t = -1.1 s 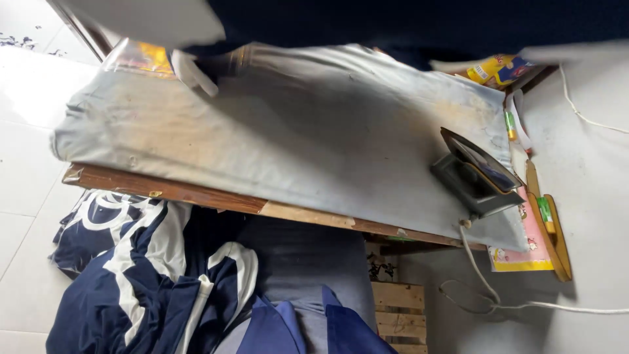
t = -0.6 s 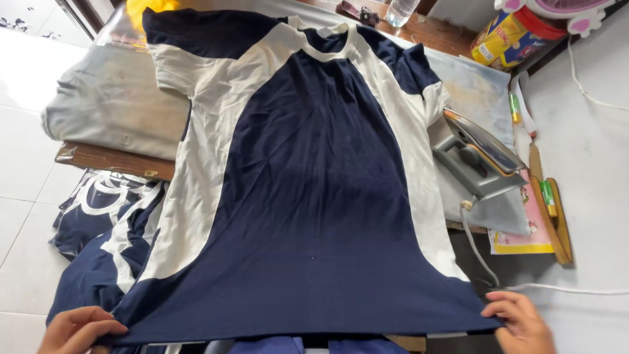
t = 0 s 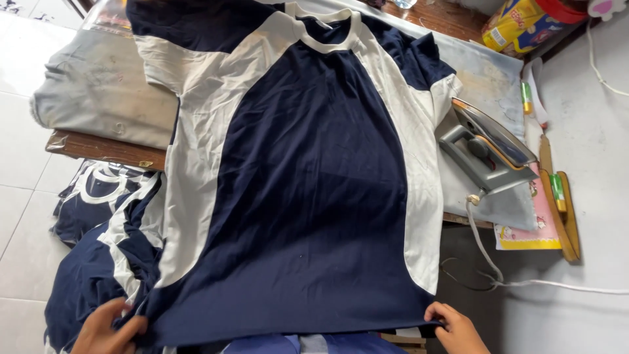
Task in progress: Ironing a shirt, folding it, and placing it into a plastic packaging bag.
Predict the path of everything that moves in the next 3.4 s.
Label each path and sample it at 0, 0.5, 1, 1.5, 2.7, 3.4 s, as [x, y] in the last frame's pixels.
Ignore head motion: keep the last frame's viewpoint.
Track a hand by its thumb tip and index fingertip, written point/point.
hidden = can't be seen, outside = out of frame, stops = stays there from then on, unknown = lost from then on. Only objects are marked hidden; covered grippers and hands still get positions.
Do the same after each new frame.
navy and white T-shirt: [307, 172] [306, 164] [308, 157] [297, 156] [289, 156] [289, 148]
gray and chrome clothes iron: [484, 149] [484, 149] [484, 149] [484, 149] [389, 175] [360, 156]
left hand: [130, 340]/[143, 326] [180, 127]/[176, 124] [172, 121]/[171, 123] [131, 124]/[136, 128] [148, 96]/[144, 113] [137, 96]/[137, 117]
right hand: [444, 330]/[427, 322] [410, 306]/[405, 297] [409, 261]/[415, 255] [430, 251]/[443, 249] [371, 181]/[397, 162] [338, 168]/[370, 151]

